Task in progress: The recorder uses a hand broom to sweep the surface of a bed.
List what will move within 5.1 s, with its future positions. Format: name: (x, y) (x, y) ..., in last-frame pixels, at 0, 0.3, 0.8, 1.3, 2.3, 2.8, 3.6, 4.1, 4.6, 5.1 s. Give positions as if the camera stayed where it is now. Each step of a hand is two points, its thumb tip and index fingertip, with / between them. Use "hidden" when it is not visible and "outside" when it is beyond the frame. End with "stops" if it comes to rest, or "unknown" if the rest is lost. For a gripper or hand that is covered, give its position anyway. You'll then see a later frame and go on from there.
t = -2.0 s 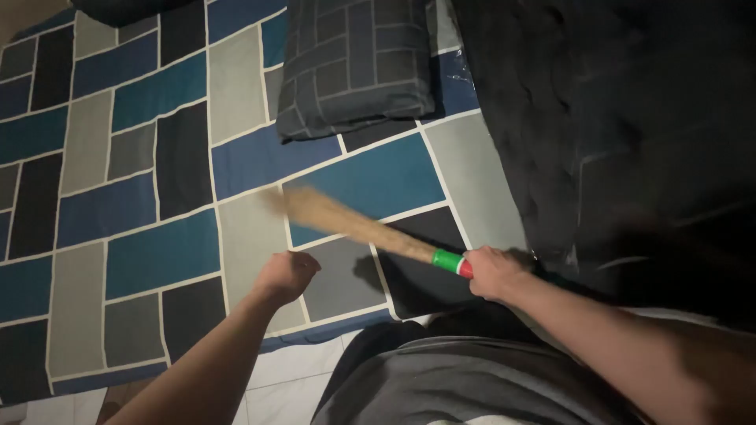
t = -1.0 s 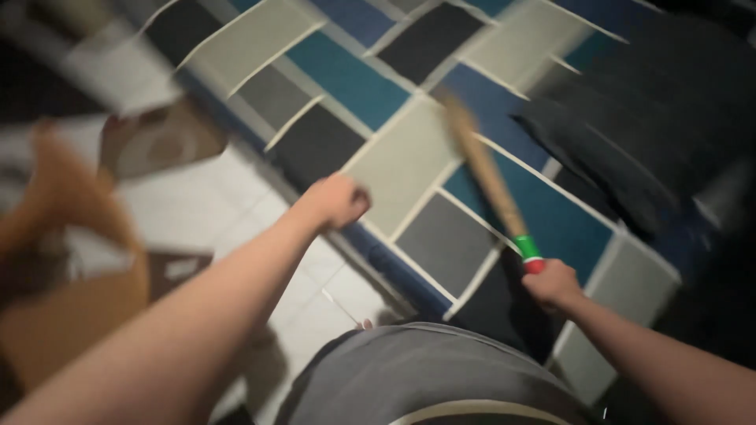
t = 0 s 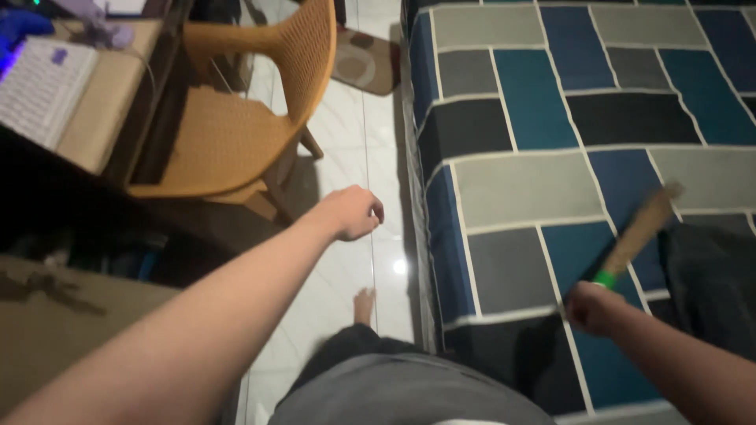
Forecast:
straw hand broom with green and red handle: (624, 251) (542, 261) (569, 341) (549, 323) (560, 245) (577, 219) (600, 213) (597, 184) (547, 188) (565, 199)
left hand: (368, 217)/(376, 218) (351, 250)/(358, 249) (307, 290)/(317, 287) (279, 309)/(291, 308) (331, 243)/(338, 242) (338, 246)/(344, 245) (355, 242)/(361, 240) (346, 215)/(352, 211) (305, 278)/(311, 271) (345, 254)/(351, 251)
right hand: (574, 286)/(579, 288) (554, 364)/(561, 363) (524, 402)/(530, 404) (525, 405)/(530, 407) (572, 335)/(574, 344) (567, 308)/(576, 310) (555, 270)/(559, 273) (554, 231)/(559, 233) (504, 233)/(509, 235) (549, 279)/(561, 281)

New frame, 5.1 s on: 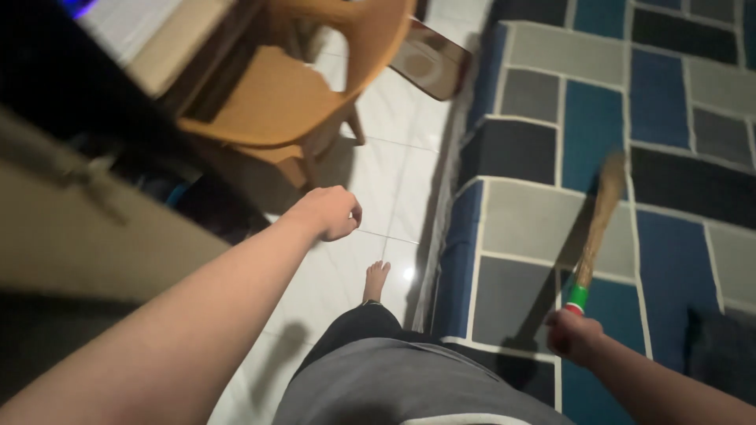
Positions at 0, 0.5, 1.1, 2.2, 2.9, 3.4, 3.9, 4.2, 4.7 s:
straw hand broom with green and red handle: (593, 242) (639, 273) (611, 166) (694, 87) (592, 54) (684, 98) outside outside outside
left hand: (348, 226)/(355, 226) (417, 146)/(418, 151) (440, 82)/(442, 89) outside outside outside outside outside outside
right hand: (551, 319)/(564, 326) (563, 309)/(576, 323) (564, 222)/(576, 231) (628, 125)/(636, 137) (601, 117)/(604, 122) (614, 126)/(620, 137) (552, 36)/(560, 47) (577, 38)/(585, 43) (571, 32)/(574, 38)

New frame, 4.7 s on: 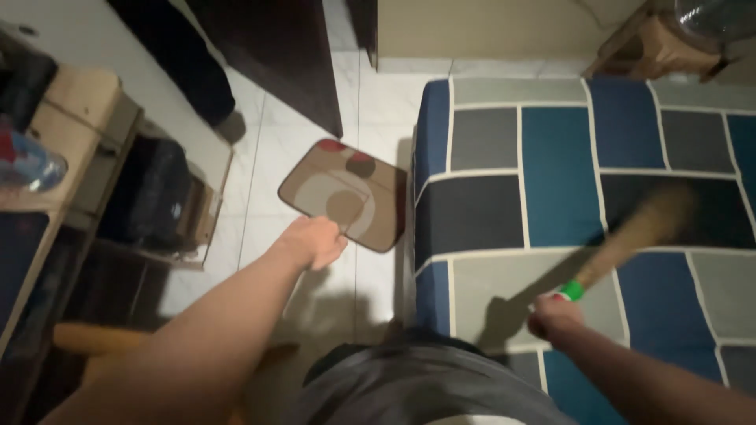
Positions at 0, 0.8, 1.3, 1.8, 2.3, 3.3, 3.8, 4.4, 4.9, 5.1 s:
straw hand broom with green and red handle: (614, 254) (597, 195) (575, 173) (539, 116) (584, 115) (713, 105) (726, 67) (744, 97) (753, 95) (750, 120)
left hand: (341, 237)/(327, 244) (391, 174)/(364, 195) (382, 113)/(368, 122) (359, 50)/(348, 59) (419, 38)/(407, 42) outside outside outside outside outside
right hand: (537, 310)/(543, 314) (518, 265)/(525, 269) (520, 238)/(530, 253) (471, 164)/(472, 178) (516, 145)/(517, 167) (629, 123)/(626, 141) (653, 87)/(653, 102) (660, 92)/(654, 100) (678, 86)/(674, 104) (677, 100)/(666, 118)

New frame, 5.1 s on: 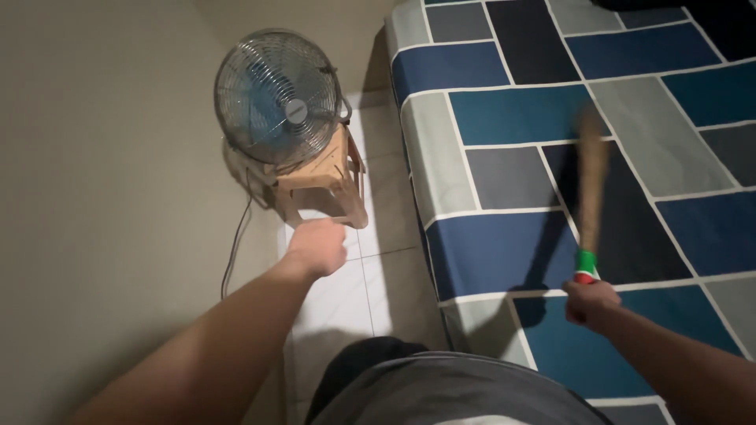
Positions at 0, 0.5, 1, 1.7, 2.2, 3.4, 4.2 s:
straw hand broom with green and red handle: (589, 203) (462, 169) (576, 98) (508, 25) (485, 12) (426, 39) (511, 12)
left hand: (335, 249)/(332, 248) (358, 184)/(352, 183) (340, 87)/(335, 90) (379, 39)/(374, 46) outside outside outside
right hand: (564, 284)/(587, 290) (502, 260)/(515, 248) (516, 166)/(533, 181) (530, 96)/(537, 102) (504, 73)/(509, 80) (491, 65)/(489, 66) (494, 72)/(497, 82)

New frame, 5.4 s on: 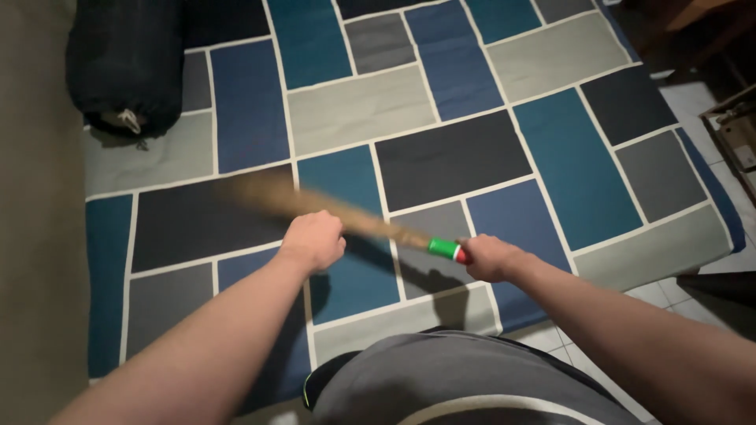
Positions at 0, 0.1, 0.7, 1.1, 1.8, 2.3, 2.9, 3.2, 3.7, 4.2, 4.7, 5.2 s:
straw hand broom with green and red handle: (357, 221) (357, 240) (591, 163) (396, 209) (549, 212) (422, 206) (647, 234) (609, 247) (671, 252) outside (635, 280) outside
left hand: (340, 240)/(334, 241) (346, 236)/(341, 238) (382, 223)/(375, 224) (377, 234)/(372, 234) (329, 236)/(329, 237) (373, 234)/(369, 233) (530, 247)/(519, 246) (595, 251)/(582, 247) (604, 268)/(589, 267) (626, 260)/(612, 257) (637, 271)/(623, 269) (648, 283)/(635, 277)
right hand: (475, 268)/(462, 254) (485, 261)/(473, 247) (563, 246)/(576, 244) (491, 272)/(485, 258) (514, 307)/(525, 310) (495, 301)/(496, 289) (622, 339)/(623, 332) (669, 380)/(669, 363) (666, 367)/(668, 356) (734, 406)/(735, 399) (698, 414)/(689, 397) (740, 413)/(738, 408)

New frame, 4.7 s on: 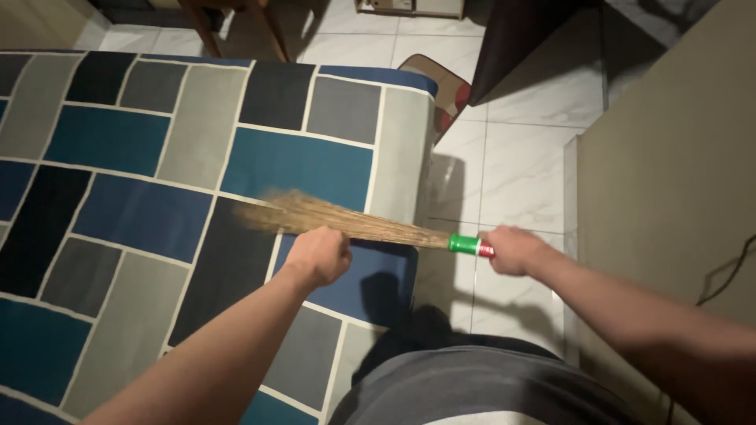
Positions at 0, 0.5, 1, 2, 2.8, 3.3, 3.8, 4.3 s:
straw hand broom with green and red handle: (376, 229) (457, 140) (410, 146) (368, 91) (420, 52) outside outside (306, 20)
left hand: (342, 255)/(338, 260) (363, 243)/(357, 246) (397, 137)/(393, 143) (360, 75)/(355, 84) (411, 21)/(408, 32) outside/(380, 11) outside (315, 26)/(316, 37)
right hand: (497, 257)/(486, 248) (512, 218)/(513, 212) (530, 152)/(518, 151) (464, 33)/(447, 38) outside outside outside outside

